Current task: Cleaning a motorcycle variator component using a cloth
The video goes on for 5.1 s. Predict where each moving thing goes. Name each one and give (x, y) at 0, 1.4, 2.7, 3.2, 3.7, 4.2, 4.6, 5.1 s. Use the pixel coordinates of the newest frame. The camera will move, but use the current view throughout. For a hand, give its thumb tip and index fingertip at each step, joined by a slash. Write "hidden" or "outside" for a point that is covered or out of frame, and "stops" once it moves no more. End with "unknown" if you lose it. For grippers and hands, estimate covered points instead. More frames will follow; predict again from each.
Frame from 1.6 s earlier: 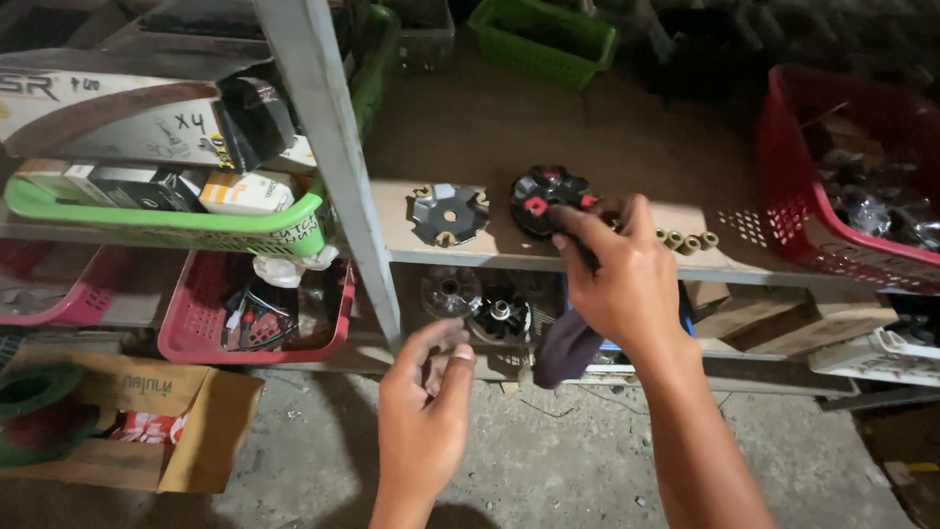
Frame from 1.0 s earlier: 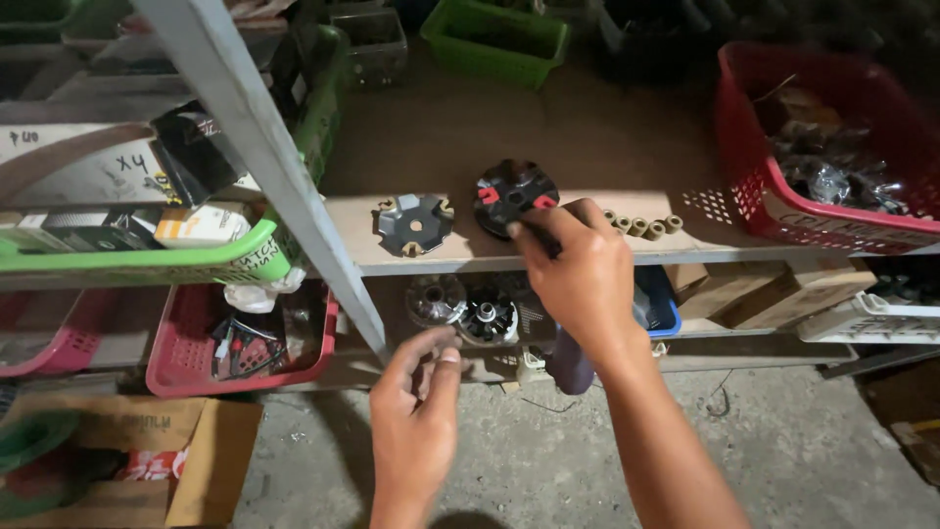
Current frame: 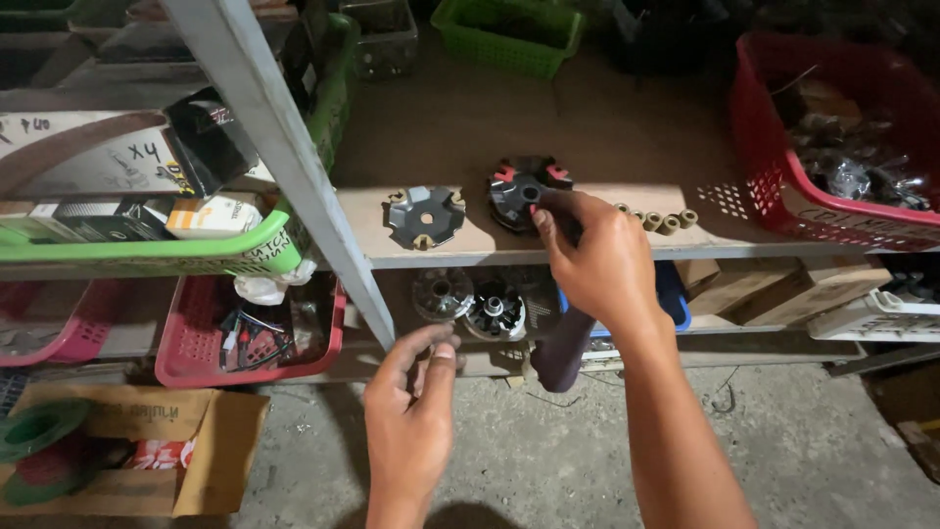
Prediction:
purple cloth: (560, 353) (521, 434) (511, 456) (513, 465) (510, 483) (524, 463) (547, 433) hidden
silver ramp plate with beige sliders: (425, 217) (439, 335) (495, 384) (494, 386) (464, 389) (524, 374) (563, 355) (586, 372)
left hand: (449, 358)/(452, 333) (411, 352)/(409, 315) (477, 370)/(483, 320) (479, 368)/(491, 328) (445, 372)/(461, 329) (458, 368)/(501, 323) (538, 391)/(530, 392) (575, 412)/(569, 414)
right hand: (547, 220)/(548, 205) (507, 326)/(494, 368) (533, 419)/(520, 425) (530, 434)/(522, 437) (529, 431)/(494, 451) (570, 385)/(535, 392) (594, 355)/(566, 345) (641, 345)/(601, 354)

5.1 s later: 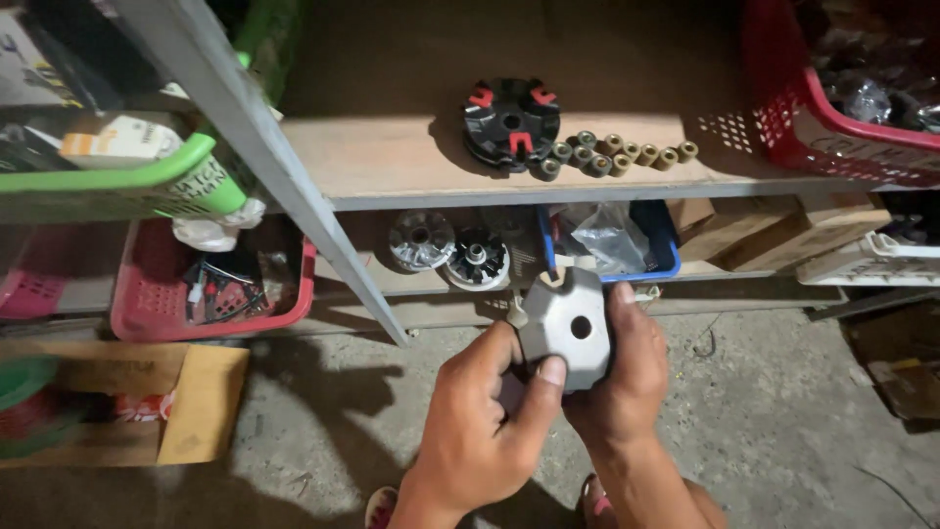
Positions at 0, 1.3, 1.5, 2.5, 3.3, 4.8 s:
purple cloth: hidden (537, 378) (556, 307) (539, 285) (543, 273) (571, 290)
silver ramp plate with beige sliders: (570, 328) (537, 208) (515, 104) (514, 95) (511, 102) (513, 106)
left hand: (555, 373)/(549, 375) (453, 302)/(444, 271) (460, 310)/(461, 278) (452, 315)/(457, 290) (452, 317)/(457, 294) (432, 313)/(438, 289)
right hand: (632, 298)/(588, 308) (586, 247)/(582, 210) (561, 142)/(548, 118) (519, 134)/(526, 126) (534, 133)/(554, 90) (538, 149)/(549, 130)

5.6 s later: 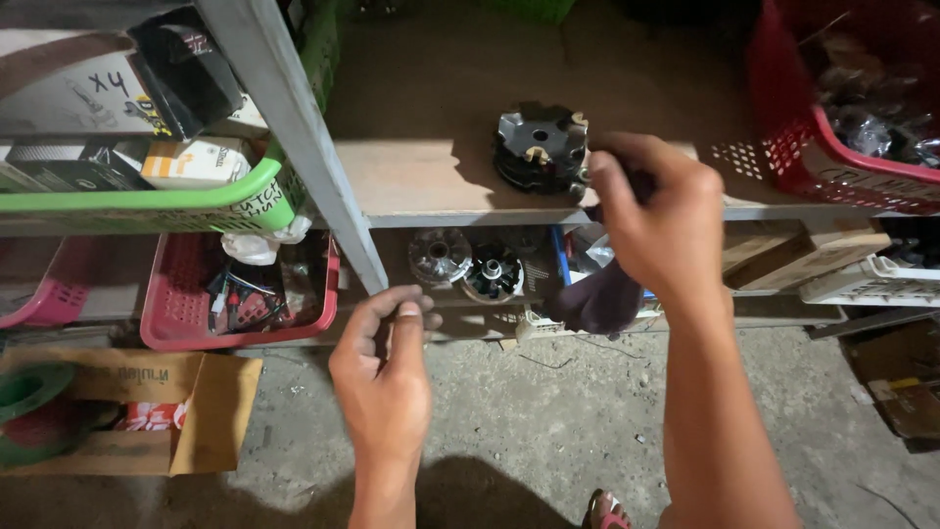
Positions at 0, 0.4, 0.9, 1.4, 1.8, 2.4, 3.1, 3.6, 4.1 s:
purple cloth: (602, 297) (565, 333) (475, 293) (438, 326) (419, 326) (407, 354) (422, 375) (530, 402) (517, 359)
silver variator pulley: (439, 254) (439, 254) (439, 254) (439, 254) (439, 254) (438, 253) (465, 268) (485, 324) (465, 325)
left hand: (413, 316)/(421, 294) (543, 375)/(550, 341) (445, 324)/(440, 316) (413, 318)/(408, 305) (386, 324)/(340, 291) (388, 323)/(354, 286) (400, 320)/(395, 294) (405, 309)/(443, 283) (394, 304)/(432, 277)
right hand: (599, 166)/(599, 145) (603, 253)/(570, 264) (570, 196)/(576, 174) (537, 163)/(541, 143) (485, 286)/(477, 274) (439, 261)/(429, 275) (493, 291)/(481, 293) (529, 357)/(503, 324) (533, 188)/(557, 146)

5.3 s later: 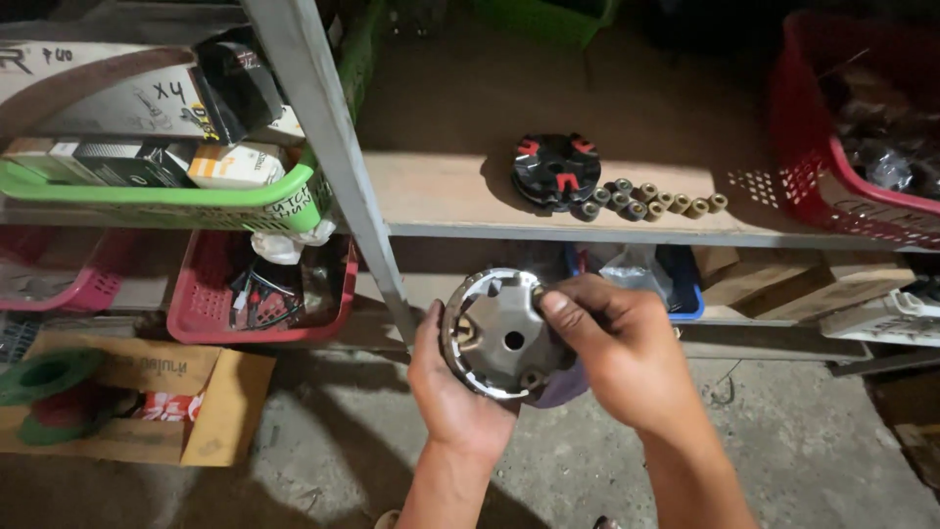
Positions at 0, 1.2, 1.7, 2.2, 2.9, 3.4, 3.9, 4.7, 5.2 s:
purple cloth: (564, 385) hidden hidden hidden hidden (554, 400) (554, 399) (555, 397) (558, 405)
silver ramp plate with beige sliders: (511, 338) (519, 348) (529, 350) (511, 353) (509, 344) (516, 343) (514, 338) (512, 342) (509, 348)
silver variator pulley: (499, 334) (504, 340) (518, 344) (509, 346) (505, 339) (507, 341) (503, 335) (499, 335) (496, 339)
left hand: (433, 309)/(478, 294) (445, 313)/(487, 298) (455, 311)/(495, 299) (435, 313)/(488, 295) (433, 310)/(487, 290) (435, 312)/(488, 293) (430, 318)/(465, 299) stops
right hand: (552, 304)/(537, 314) (524, 403)/(517, 309) (538, 410)/(528, 330) (568, 381)/(581, 314) (546, 359)/(556, 301) (556, 342)/(550, 306) (516, 391)/(538, 320) (509, 397)/(522, 347) (513, 404)/(523, 355)

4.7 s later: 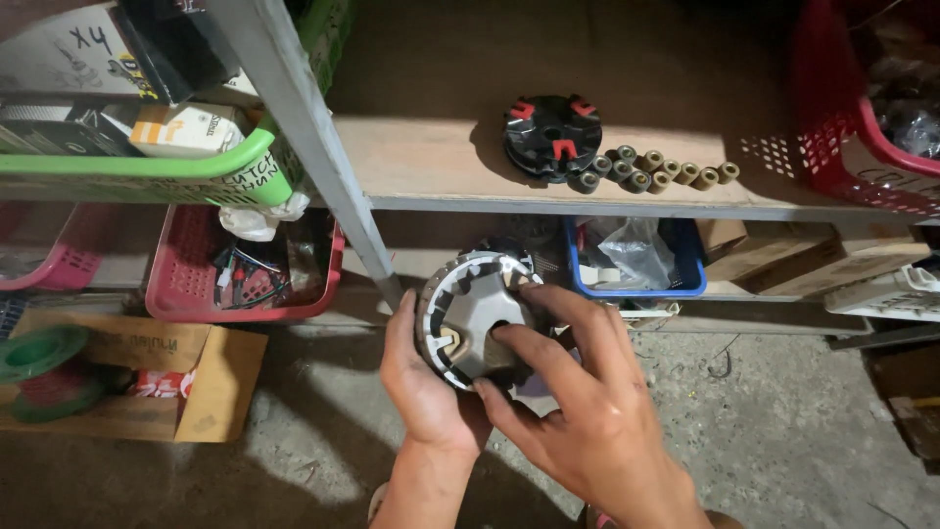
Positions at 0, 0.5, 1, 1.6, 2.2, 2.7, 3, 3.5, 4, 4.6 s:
silver ramp plate with beige sliders: (492, 326) (489, 332) (489, 337) (487, 340) (479, 351) (487, 339) (487, 334) (490, 335) stops
left hand: (403, 302)/(444, 281) (402, 305)/(444, 282) (396, 306)/(429, 290) (462, 354)/(475, 291) (441, 370)/(457, 290) (419, 340)/(460, 272) (418, 341)/(464, 278) (423, 336)/(468, 286) (429, 325)/(478, 285) (431, 309)/(470, 280)
right hand: (489, 385)/(502, 333) (492, 394)/(502, 341) (484, 394)/(498, 344) (495, 396)/(503, 350) (478, 417)/(491, 364) (488, 400)/(500, 345) (487, 404)/(501, 341) (489, 399)/(506, 338) (491, 399)/(511, 339) (513, 406)/(517, 341)

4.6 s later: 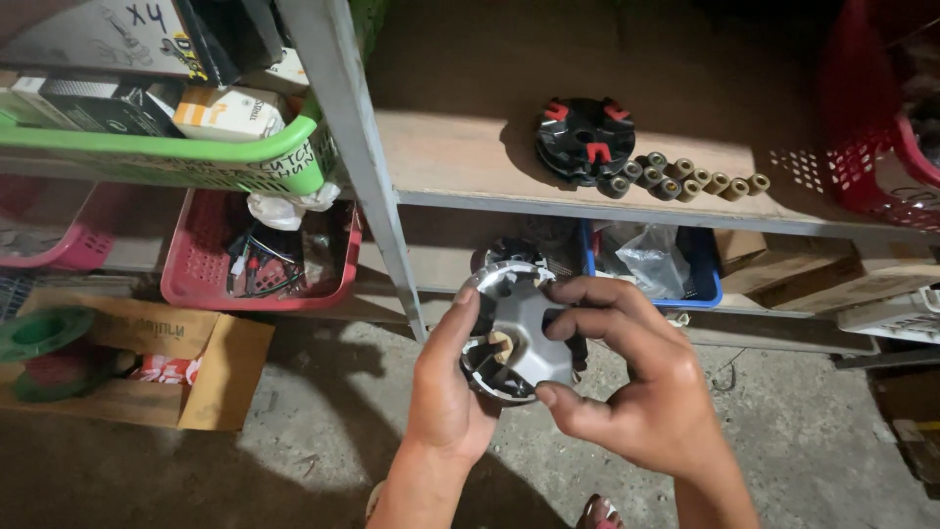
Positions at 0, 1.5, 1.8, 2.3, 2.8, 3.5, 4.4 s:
purple cloth: hidden (510, 383) (544, 372) hidden hidden (561, 396) (553, 392)
silver ramp plate with beige sliders: (535, 332) (460, 142) stops
black ramp plate with red sliders: (585, 134) (579, 129) (627, 96) (526, 316) (513, 310) (520, 329) (519, 335)
silver variator pulley: (511, 331) (484, 317) (495, 315) (498, 320) (501, 314) (510, 311) (509, 320)
left hand: (466, 301)/(503, 275) (419, 291)/(455, 271) (432, 290)/(471, 267) (446, 295)/(494, 263) (448, 296)/(486, 256) (465, 298)/(500, 280) (462, 301)/(505, 273)
right hand: (546, 401)/(554, 337) (591, 171)/(602, 135) (654, 117)/(670, 83) (569, 281)/(552, 282) (516, 356)/(539, 303) (522, 399)/(540, 334) (530, 410)/(532, 343)

